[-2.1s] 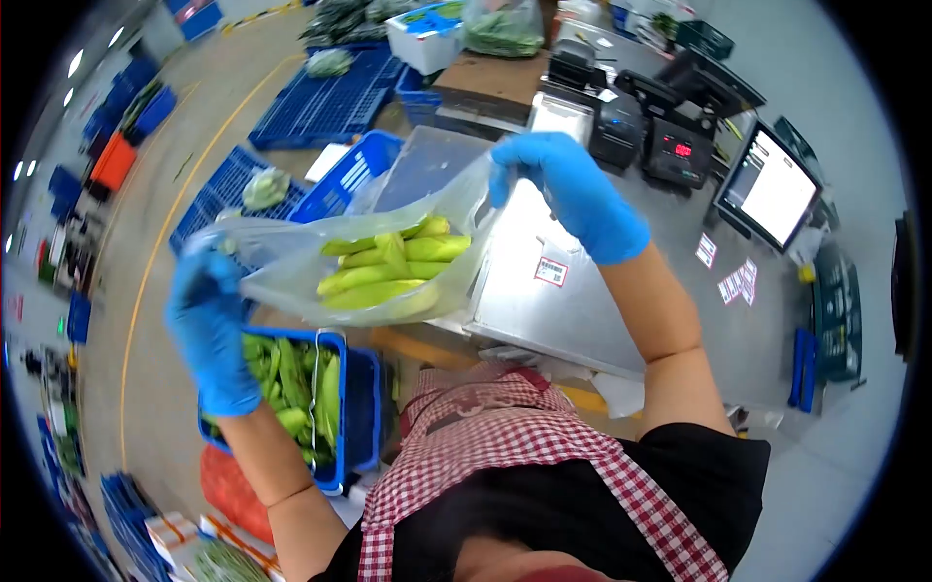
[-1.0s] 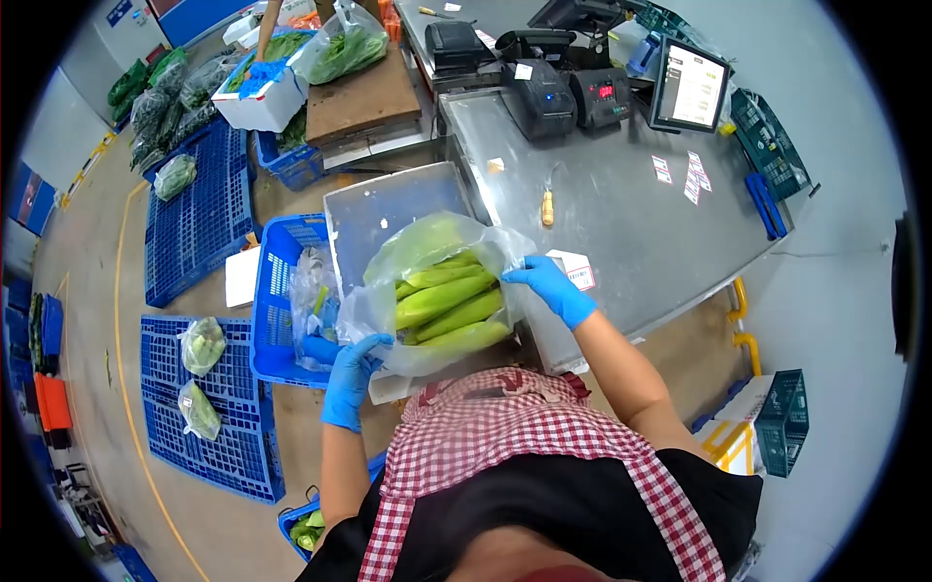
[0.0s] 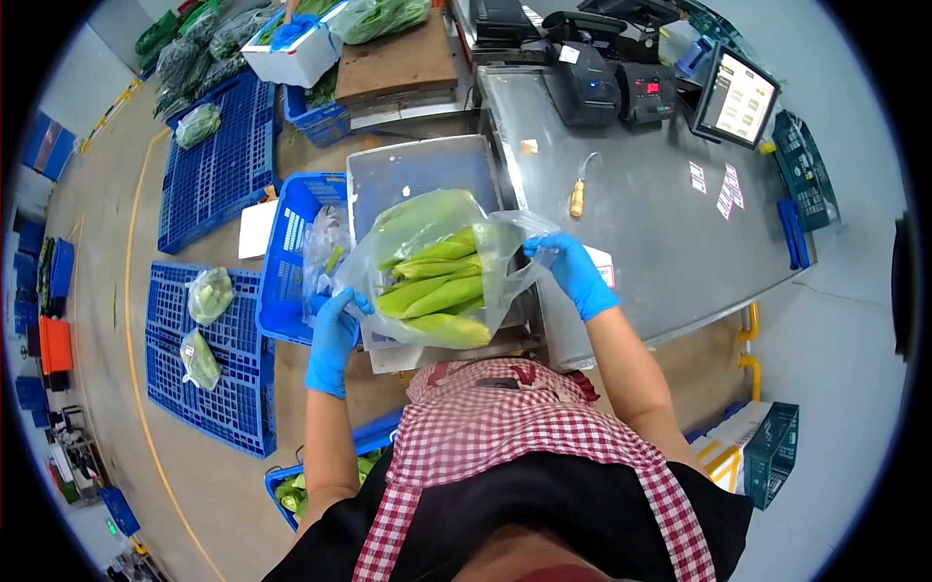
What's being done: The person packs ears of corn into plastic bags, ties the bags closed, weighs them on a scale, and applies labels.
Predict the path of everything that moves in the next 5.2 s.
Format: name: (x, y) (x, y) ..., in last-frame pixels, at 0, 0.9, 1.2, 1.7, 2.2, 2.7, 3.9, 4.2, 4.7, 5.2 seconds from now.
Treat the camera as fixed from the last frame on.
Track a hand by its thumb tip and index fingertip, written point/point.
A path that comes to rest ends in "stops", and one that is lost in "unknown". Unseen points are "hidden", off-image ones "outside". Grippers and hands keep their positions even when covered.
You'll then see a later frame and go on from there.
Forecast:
pale green ear of corn: hidden hidden hidden hidden hidden hidden outside (434, 458) (428, 268) (435, 233)
left hand: (348, 292)/(357, 294) (370, 299)/(385, 291) (358, 294)/(386, 292) (344, 299)/(366, 299) (330, 355)/(352, 354) (508, 541)/(502, 541) outside (428, 475)/(386, 474) (377, 310)/(361, 303) (387, 322)/(396, 299)
right hand: (547, 240)/(535, 241) (534, 245)/(513, 248) (560, 239)/(528, 245) (576, 239)/(551, 255) (569, 266)/(565, 280) (553, 401)/(556, 402) (531, 473)/(507, 468) (479, 459)/(450, 431) (475, 292)/(483, 262) (535, 266)/(513, 262)

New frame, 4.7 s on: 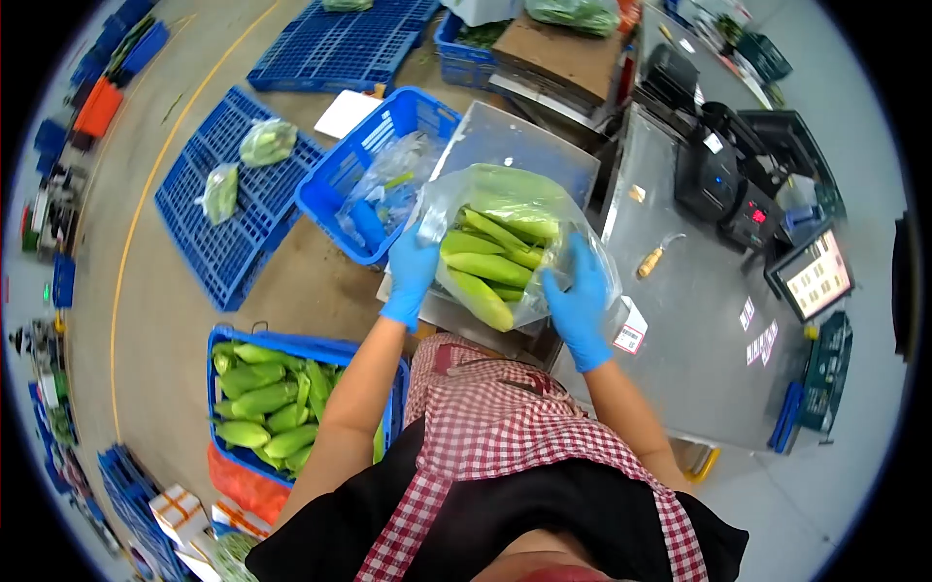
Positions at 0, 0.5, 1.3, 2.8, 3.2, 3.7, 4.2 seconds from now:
pale green ear of corn: (517, 228) (547, 203) hidden hidden hidden hidden hidden
red-bordered barcode label: (629, 338) (629, 338) (629, 338) (629, 338) (629, 338) (629, 337) (577, 344)
white label backing paper: (633, 317) (633, 317) (633, 317) (633, 317) (633, 317) (636, 315) (583, 325)
left hand: (444, 236)/(431, 220) (458, 249)/(476, 234) (480, 224)/(485, 225) (479, 221)/(471, 230) (441, 220)/(449, 227) (456, 255)/(459, 249) (571, 319)/(571, 319)
right hand: (546, 276)/(565, 255) (607, 287)/(591, 272) (573, 240)/(572, 249) (557, 220)/(559, 221) (558, 243)/(558, 244) (649, 328)/(649, 335) (605, 337)/(604, 332)

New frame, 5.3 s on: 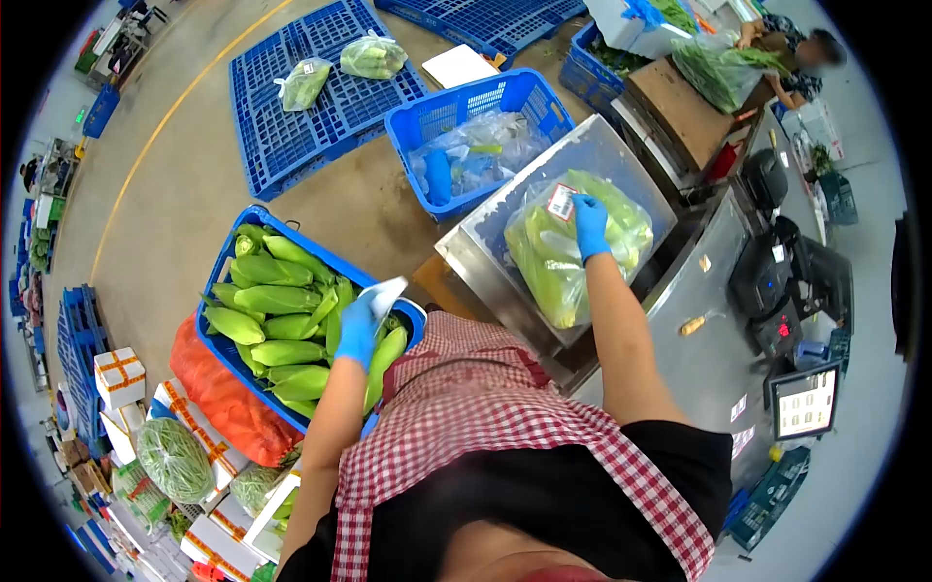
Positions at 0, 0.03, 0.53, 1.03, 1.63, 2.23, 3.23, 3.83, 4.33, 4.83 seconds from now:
clear plastic bag of corn: (577, 244) (577, 244) (577, 244) (567, 231) (394, 96) (321, 93) stops
red-bordered barcode label: (562, 202) (566, 199) (561, 205) (571, 196) (408, 116) (260, 75) hidden hidden hidden hidden
white label backing paper: (384, 295) (375, 298) (335, 350) (341, 309) (345, 367) (369, 233) hidden hidden hidden hidden
left hand: (371, 293)/(377, 289) (361, 298)/(367, 294) (321, 347)/(328, 347) (325, 306)/(328, 307) (330, 366)/(337, 369) (352, 233)/(363, 238) (499, 441)/(500, 440) (608, 546)/(603, 542) (638, 569)/(636, 566) (621, 567)/(620, 565)
right hand: (575, 203)/(574, 205) (578, 203)/(578, 204) (559, 244)/(592, 222) (607, 213)/(603, 207) (392, 44)/(391, 46) (371, 216)/(359, 213) (579, 492)/(580, 482) outside outside outside

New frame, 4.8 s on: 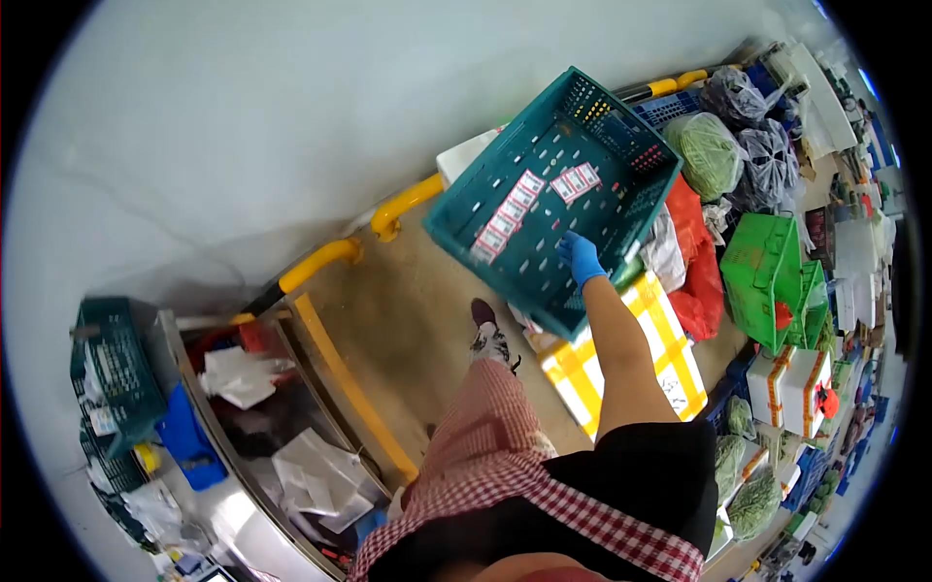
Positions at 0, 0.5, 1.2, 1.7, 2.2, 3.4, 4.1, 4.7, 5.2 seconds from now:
long strip of barcode labels: (575, 182) (573, 178) (403, 355) outside outside outside outside outside outside
left hand: (384, 498)/(387, 502) (394, 425)/(402, 426) (393, 445)/(387, 418) outside outside outside outside outside outside
right hand: (567, 231)/(561, 235) (562, 184)/(571, 199) (440, 384)/(426, 365) outside outside outside outside outside outside

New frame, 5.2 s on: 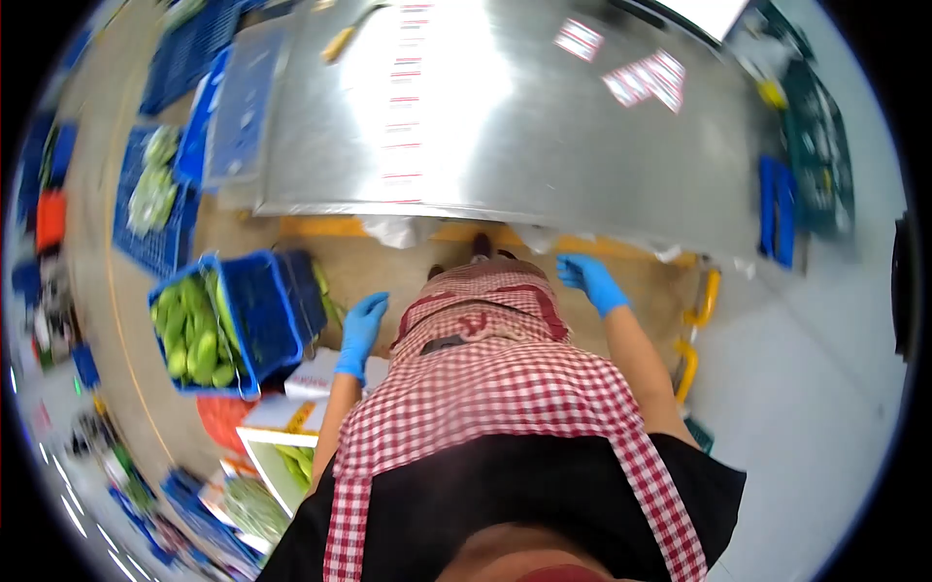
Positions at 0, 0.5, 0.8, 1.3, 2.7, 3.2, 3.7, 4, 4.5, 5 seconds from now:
translucent plastic bag: hidden hidden hidden hidden (195, 354) (188, 397) (160, 426) (141, 397) (155, 354) (148, 362)
green ear of corn in husk: hidden hidden hidden hidden (206, 345) (206, 345) (183, 349) (103, 301) (195, 339) (164, 332)
left hand: (383, 304)/(384, 296) (414, 315)/(410, 311) (455, 333)/(448, 330) (430, 366)/(423, 356) (220, 397)/(210, 410) (208, 432)/(209, 428) (166, 444)/(172, 438) (148, 415)/(152, 410) (158, 396)/(165, 394) (160, 393)/(162, 384)
right hand: (570, 257)/(560, 259) (645, 228)/(645, 228) (640, 216)/(642, 218) (522, 293)/(522, 284) (164, 314)/(169, 318) (158, 357)/(159, 351) (158, 360)/(169, 359) (90, 330)/(102, 340) (160, 337)/(163, 340) (167, 330)/(160, 320)

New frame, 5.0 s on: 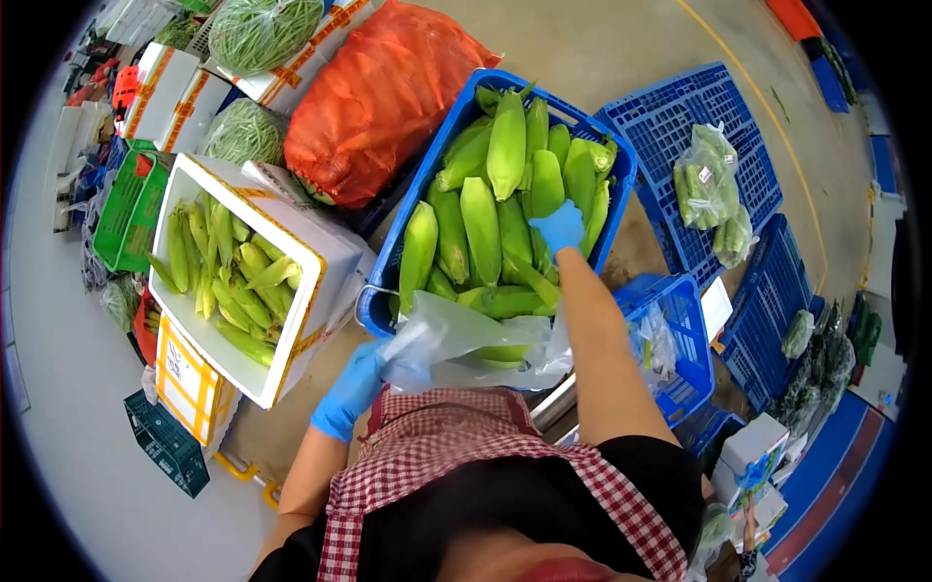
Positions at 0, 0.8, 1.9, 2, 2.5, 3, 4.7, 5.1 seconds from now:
translucent plastic bag: (473, 346) (452, 346) (448, 345) (442, 339) (440, 324) (437, 333) (419, 388) (460, 340)
green ear of corn in husk: (536, 134) (536, 134) (536, 134) (534, 134) (536, 138) (510, 170) hidden hidden
left hand: (394, 350)/(412, 343) (409, 366)/(420, 348) (398, 412)/(412, 403) (393, 410)/(407, 397) (372, 386)/(392, 362) (370, 395)/(390, 371) (471, 412)/(498, 384) (432, 344)/(446, 343)
right hand: (534, 222)/(564, 207) (476, 235)/(496, 220) (504, 160)/(518, 156) (517, 151)/(532, 152) (514, 159)/(524, 170) (514, 163)/(512, 168) (461, 425)/(474, 415) (543, 361)/(540, 362)

